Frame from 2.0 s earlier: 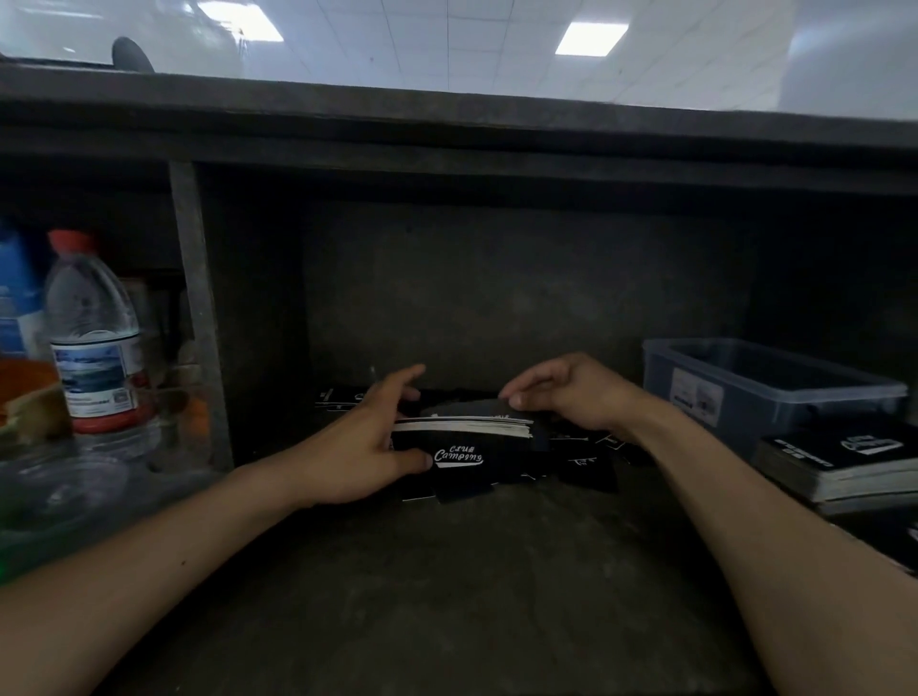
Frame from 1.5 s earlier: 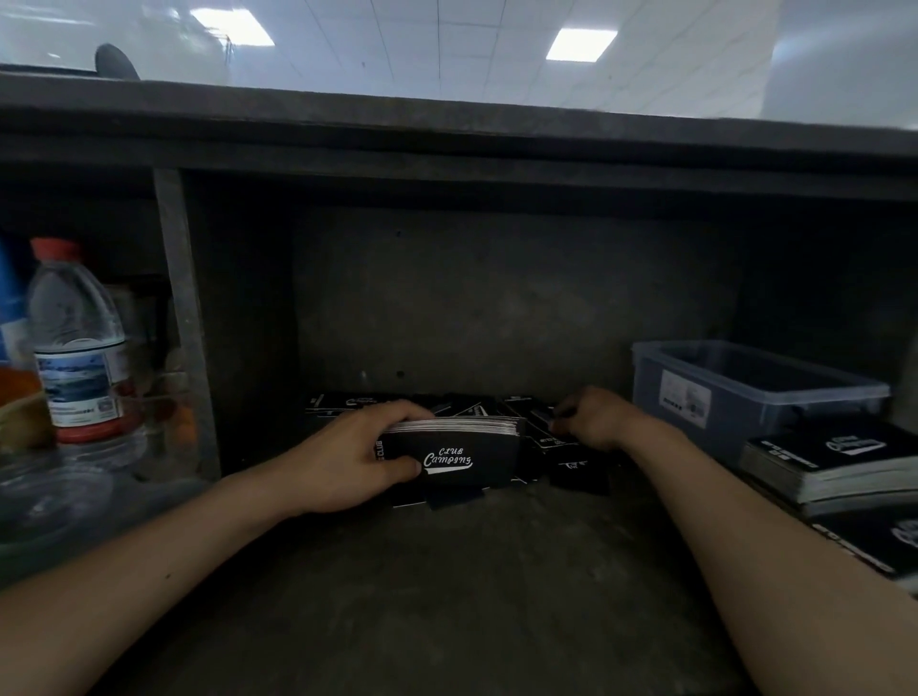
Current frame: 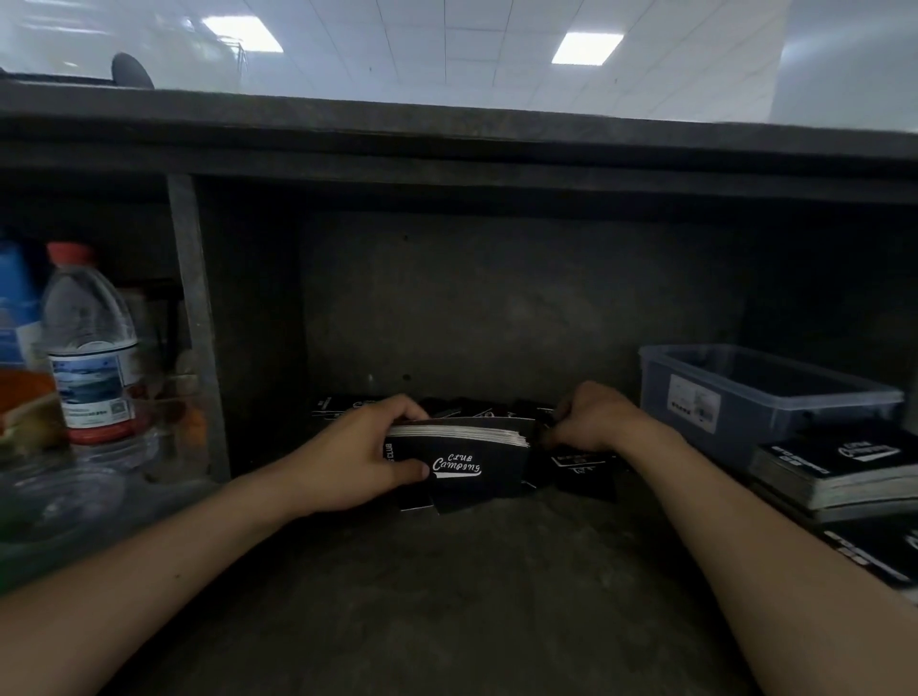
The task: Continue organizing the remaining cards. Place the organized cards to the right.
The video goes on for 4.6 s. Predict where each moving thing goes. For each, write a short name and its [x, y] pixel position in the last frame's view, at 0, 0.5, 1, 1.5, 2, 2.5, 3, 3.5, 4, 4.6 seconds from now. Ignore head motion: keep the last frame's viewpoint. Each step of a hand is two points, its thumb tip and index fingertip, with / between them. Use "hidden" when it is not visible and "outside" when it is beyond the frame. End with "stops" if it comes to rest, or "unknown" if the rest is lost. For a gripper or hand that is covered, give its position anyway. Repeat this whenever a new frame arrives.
thick stack of black cards: [459, 456] [458, 458] [455, 455] [445, 455] [476, 450] [766, 448] [798, 485] [866, 509] stops
black card with white logo: [552, 431] [527, 372] [470, 411] hidden hidden hidden hidden hidden hidden hidden
left hand: [428, 468]/[432, 428] [426, 470]/[431, 437] [427, 468]/[426, 387] [428, 466]/[425, 422] [450, 459]/[460, 435] [837, 488]/[819, 479] outside/[831, 501] [668, 452]/[649, 453] [450, 489]/[427, 404] [426, 481]/[416, 431]
right hand: [537, 451]/[562, 436] [571, 368]/[555, 364] [503, 410]/[497, 408] [451, 455]/[450, 436] [517, 457]/[501, 421] outside outside [775, 457]/[768, 424] [463, 415]/[476, 388] [473, 456]/[474, 423]

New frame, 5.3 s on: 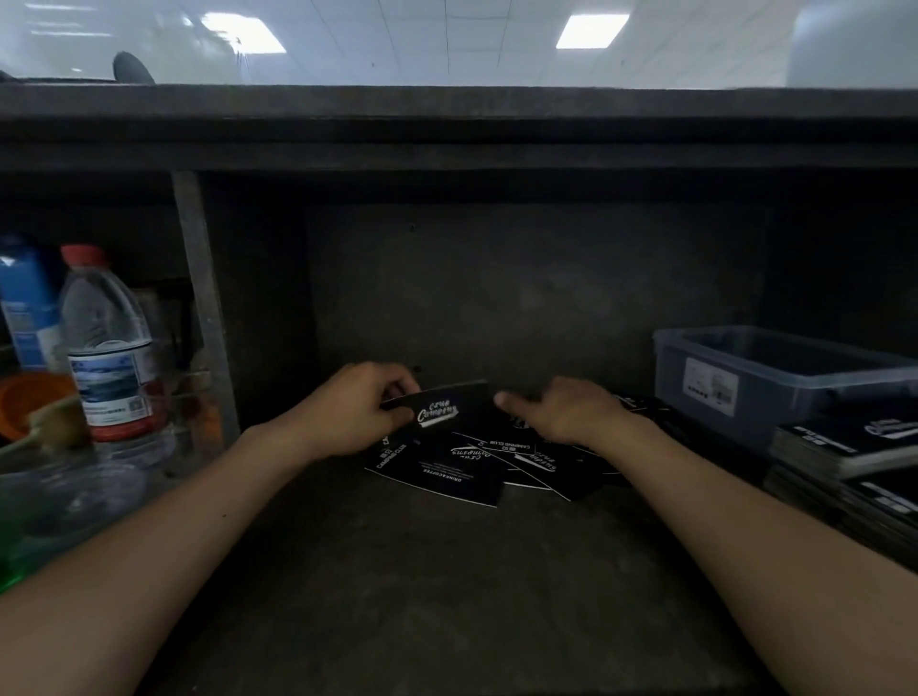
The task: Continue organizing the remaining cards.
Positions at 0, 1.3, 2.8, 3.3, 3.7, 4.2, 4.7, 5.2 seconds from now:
black card with white logo: hidden hidden [548, 369] [459, 418] hidden hidden hidden hidden
black card with white logo: hidden hidden hidden hidden [560, 456] [458, 412] hidden hidden
black card with white logo: hidden hidden hidden hidden hidden hidden [545, 414] [491, 385]
left hand: [411, 416]/[420, 405] [403, 414]/[426, 404] [388, 412]/[430, 382] [429, 422]/[445, 399] [412, 421]/[443, 394] [408, 410]/[434, 394] [392, 422]/[429, 399] [408, 428]/[432, 403]
right hand: [490, 400]/[534, 409] [567, 467]/[536, 429] [556, 386]/[546, 358] [503, 414]/[513, 396] [574, 474]/[563, 440] [499, 425]/[510, 394] [535, 418]/[524, 397] [518, 382]/[522, 366]

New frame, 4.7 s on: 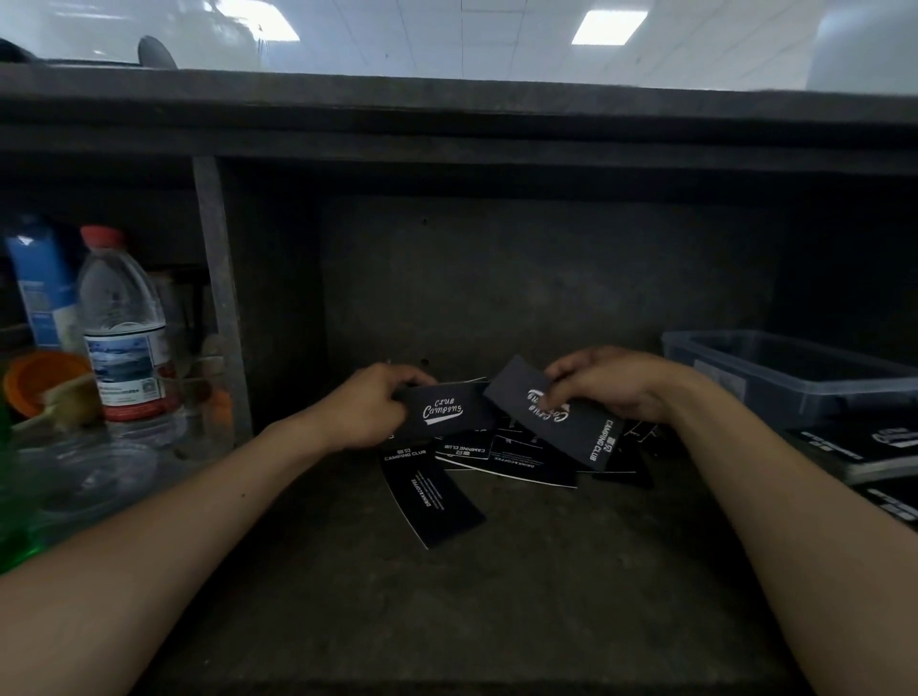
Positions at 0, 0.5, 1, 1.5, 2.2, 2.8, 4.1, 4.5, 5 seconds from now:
black card with white logo: [552, 410] [499, 380] [461, 412] hidden hidden hidden hidden hidden hidden
black card with white logo: hidden hidden hidden hidden hidden hidden [519, 405] [453, 405] hidden
left hand: [399, 413]/[437, 392] [416, 420]/[440, 395] [422, 409]/[452, 389] [416, 410]/[451, 388] [416, 413]/[448, 389] [411, 410]/[437, 388] [449, 421]/[447, 386] [415, 402]/[434, 379] [402, 399]/[422, 378]
right hand: [542, 414]/[531, 393] [526, 378]/[530, 362] [501, 385]/[498, 381] [504, 385]/[496, 385] [534, 355]/[530, 365] [533, 368]/[531, 351] [506, 372]/[521, 341] [477, 406]/[499, 385] [492, 427]/[493, 400]

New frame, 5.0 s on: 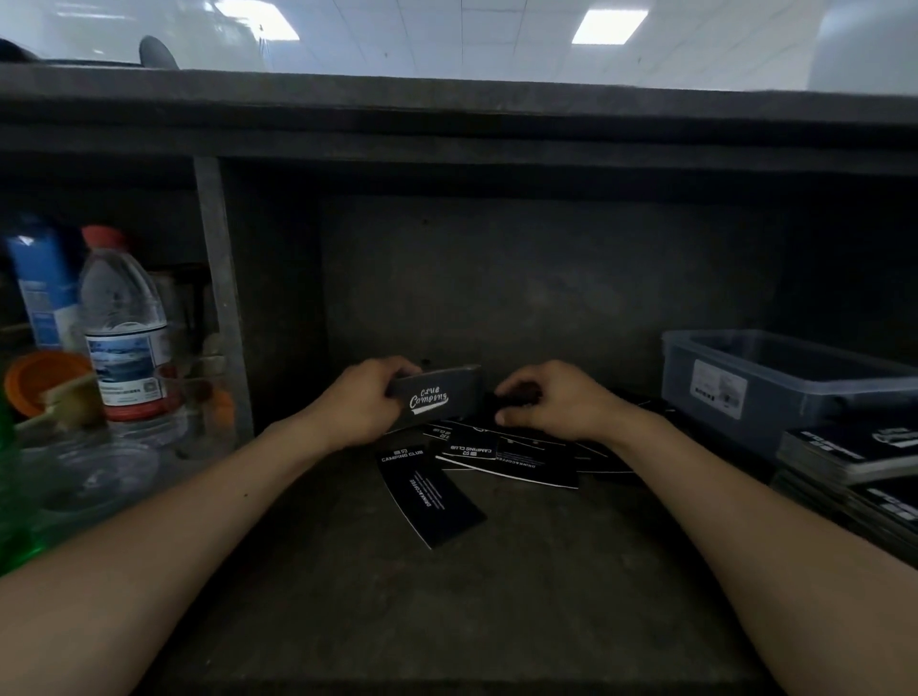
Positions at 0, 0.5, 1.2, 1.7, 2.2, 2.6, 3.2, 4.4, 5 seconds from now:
thin stack of black cards: [432, 397] [445, 394] [436, 401] [456, 409] [428, 381] [439, 403] [444, 405] [437, 405] [445, 401]
black card with white logo: hidden [498, 417] [467, 437] [472, 409] hidden hidden hidden hidden hidden
black card with white logo: hidden hidden hidden hidden [508, 427] [545, 398] [532, 367] hidden hidden
black card with white logo: hidden hidden hidden hidden hidden hidden [544, 447] [545, 449] [463, 398]
left hand: [402, 399]/[423, 379] [419, 392]/[441, 384] [402, 395]/[425, 383] [457, 412]/[454, 386] [385, 393]/[415, 363] [394, 405]/[427, 384] [411, 424]/[430, 388] [413, 403]/[425, 393] [436, 410]/[430, 393]
right hand: [493, 427]/[494, 401] [513, 402]/[506, 394] [499, 451]/[485, 427] [501, 415]/[499, 397] [513, 435]/[517, 409] [557, 396]/[553, 383] [518, 336]/[520, 332] [504, 455]/[510, 415] [499, 403]/[510, 388]

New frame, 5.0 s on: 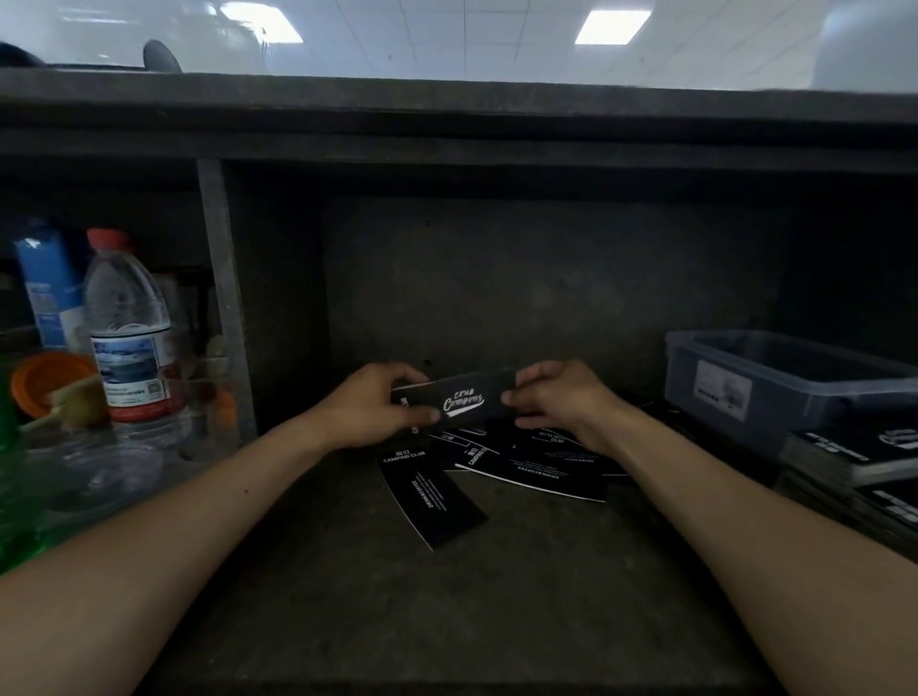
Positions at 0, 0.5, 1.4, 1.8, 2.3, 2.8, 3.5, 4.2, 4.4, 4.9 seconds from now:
thin stack of black cards: [448, 402] [420, 398] [447, 412] [446, 406] [438, 396] [454, 402] [446, 408] stops
black card with small white text: [432, 497] [431, 490] [464, 419] hidden hidden hidden hidden hidden hidden hidden
black card with white logo: hidden hidden hidden [568, 421] [499, 426] [455, 402] hidden hidden hidden hidden
black card with white logo: hidden hidden hidden hidden hidden [565, 429] [556, 359] [474, 444] [464, 417] [449, 411]
left hand: [438, 410]/[433, 394] [383, 410]/[409, 382] [433, 375]/[446, 391] [418, 414]/[434, 383] [404, 389]/[432, 370] [415, 405]/[442, 380] [409, 406]/[432, 392] [420, 391]/[439, 388] [446, 387]/[443, 390] [413, 409]/[435, 391]
right hand: [502, 404]/[512, 389] [419, 514]/[437, 466] [484, 402]/[483, 390] [540, 399]/[557, 401] [521, 430]/[506, 399] [566, 439]/[573, 415] [594, 303]/[587, 321] [533, 439]/[529, 423] [527, 418]/[541, 412] [527, 403]/[527, 388]

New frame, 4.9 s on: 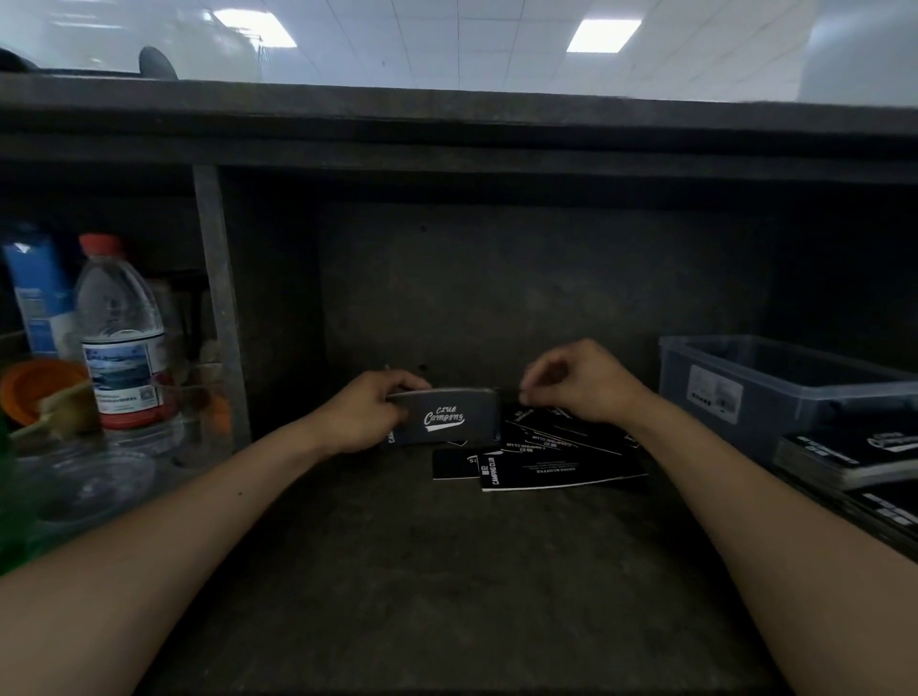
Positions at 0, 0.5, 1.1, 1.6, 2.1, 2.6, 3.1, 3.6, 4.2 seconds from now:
thin stack of black cards: [443, 416] [438, 413] [443, 416] [466, 416] [446, 417] [447, 417] [461, 418] [448, 419] [443, 418]
black card with white logo: hidden [563, 406] [495, 419] [478, 416] hidden hidden hidden hidden hidden
black card with white logo: hidden hidden hidden [574, 425] [560, 411] [530, 387] [471, 416] hidden hidden
black card with white logo: hidden hidden hidden hidden hidden hidden [589, 434] [562, 415] [515, 381]
left hand: [408, 415]/[431, 396] [413, 418]/[421, 394] [409, 413]/[434, 396] [429, 413]/[437, 399] [416, 415]/[434, 397] [440, 427]/[439, 399] [431, 419]/[442, 396] [427, 421]/[437, 398] [430, 403]/[443, 395]
right hand: [522, 408]/[523, 393] [558, 392]/[559, 394] [590, 371]/[586, 375] [539, 431]/[556, 427] [538, 370]/[556, 397] [536, 381]/[528, 364] [604, 455]/[564, 431] [561, 417]/[557, 395] [524, 384]/[525, 364]

